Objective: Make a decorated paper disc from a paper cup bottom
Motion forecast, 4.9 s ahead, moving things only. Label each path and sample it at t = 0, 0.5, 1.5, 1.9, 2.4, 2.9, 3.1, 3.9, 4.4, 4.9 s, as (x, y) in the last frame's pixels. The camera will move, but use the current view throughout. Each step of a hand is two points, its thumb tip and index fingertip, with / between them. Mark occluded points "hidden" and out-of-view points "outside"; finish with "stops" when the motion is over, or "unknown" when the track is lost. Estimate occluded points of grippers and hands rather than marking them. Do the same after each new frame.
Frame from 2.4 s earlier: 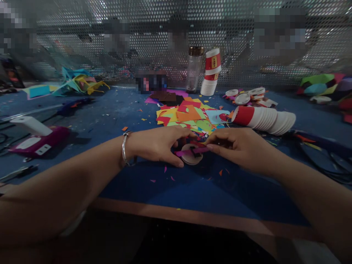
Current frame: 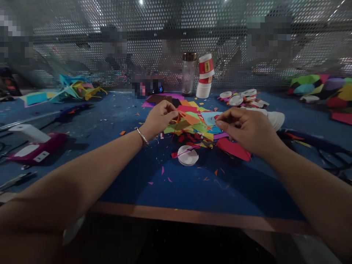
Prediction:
notched orange paper scrap: (189, 119) (190, 120) (194, 118) (193, 131) (194, 135) (194, 135) (194, 135) (197, 133) (198, 128) (192, 106)
left hand: (177, 114)/(174, 112) (183, 120)/(183, 117) (184, 119)/(184, 114) (180, 133)/(182, 128) (180, 157)/(174, 147) (175, 153)/(175, 149) (172, 153)/(175, 152) (200, 133)/(190, 123) (198, 131)/(194, 124) (190, 104)/(188, 100)
right hand: (216, 123)/(219, 129) (211, 128)/(213, 132) (201, 138)/(205, 143) (199, 145)/(202, 148) (200, 148)/(200, 149) (198, 151)/(201, 154) (200, 148)/(202, 151) (213, 126)/(215, 131) (214, 125)/(216, 130) (222, 118)/(223, 121)

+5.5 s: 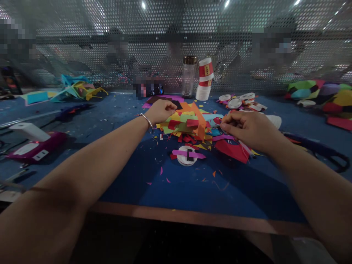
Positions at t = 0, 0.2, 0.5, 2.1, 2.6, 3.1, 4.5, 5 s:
square orange paper sheet: (186, 107) (186, 107) (186, 107) (188, 109) (187, 107) (190, 93) (195, 155) (196, 165)
left hand: (173, 114)/(178, 111) (174, 115)/(179, 115) (182, 119)/(181, 118) (183, 114)/(183, 115) (183, 112)/(185, 114) (181, 89)/(186, 91) (189, 143)/(193, 135) (192, 185)/(207, 158)
right hand: (220, 127)/(223, 130) (219, 127)/(222, 131) (217, 129)/(220, 133) (215, 130)/(219, 135) (215, 131)/(217, 135) (215, 128)/(219, 133) (198, 140)/(212, 150) (199, 139)/(211, 149)

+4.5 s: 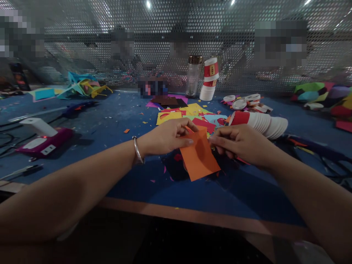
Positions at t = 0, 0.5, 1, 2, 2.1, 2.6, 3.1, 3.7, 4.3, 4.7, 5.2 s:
white paper cup bottom: hidden hidden hidden hidden hidden (200, 162) (198, 138) (210, 149) (222, 171) (222, 171) (211, 150)
purple paper strip with black buckle: hidden hidden hidden hidden hidden hidden (187, 149) (195, 162) (199, 184) stops
square orange paper sheet: (199, 155) (200, 164) (203, 161) (206, 160) (206, 159) (204, 147) (198, 151) (198, 164) (194, 169) stops
left hand: (193, 143)/(197, 135) (195, 184)/(211, 158) (190, 183)/(201, 169) (190, 170)/(190, 172) (191, 170)/(189, 172) (196, 163)/(193, 166) (197, 131)/(192, 132) (197, 148)/(191, 145) (204, 171)/(202, 156) (217, 172)/(212, 157) (213, 161)/(217, 163)
right hand: (203, 140)/(216, 150) (204, 139)/(215, 149) (204, 138)/(217, 147) (207, 140)/(216, 149) (207, 139)/(217, 148) (209, 140)/(217, 148) (211, 123)/(217, 141) (201, 151)/(208, 152) (204, 152)/(201, 152) (208, 151)/(206, 152) (211, 149)/(211, 150)

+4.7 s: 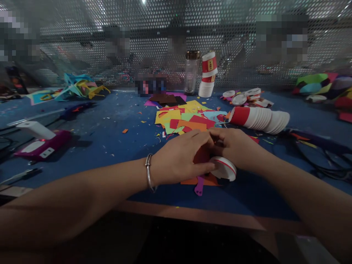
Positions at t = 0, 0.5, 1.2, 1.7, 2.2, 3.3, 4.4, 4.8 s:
white paper cup bottom: (224, 168) (211, 147) (195, 121) (196, 127) (189, 122) (189, 161) stops
purple paper strip with black buckle: (200, 184) (200, 184) (193, 176) (187, 175) (182, 173) hidden (203, 165) (204, 164)
left hand: (217, 169)/(212, 154) (213, 158)/(217, 161) (191, 122)/(186, 110) (196, 133)/(191, 122) (194, 134)/(184, 128) (187, 173)/(186, 163) (181, 171)/(191, 164) (186, 172)/(191, 167)
right hand: (208, 148)/(206, 149) (211, 146)/(211, 147) (195, 164)/(184, 166) (195, 164)/(190, 164) (192, 167)/(193, 164) (210, 167)/(211, 167) (208, 166)/(215, 168) (215, 165)/(218, 166)

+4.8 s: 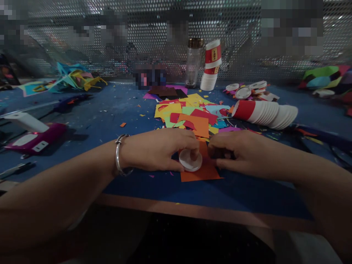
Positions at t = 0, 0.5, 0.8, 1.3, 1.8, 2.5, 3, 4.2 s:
left hand: (186, 168)/(192, 163) (183, 169)/(194, 164) (187, 164)/(194, 152) (188, 164)/(194, 150) (177, 168)/(183, 153) (176, 162)/(181, 152) (177, 160)/(182, 152) (194, 169)/(194, 164)
right hand: (218, 161)/(221, 162) (215, 151)/(217, 156) (215, 150)/(218, 155) (214, 149)/(218, 155) (193, 171)/(194, 156) (200, 167)/(203, 169) (200, 169)/(204, 173) (219, 160)/(213, 162)

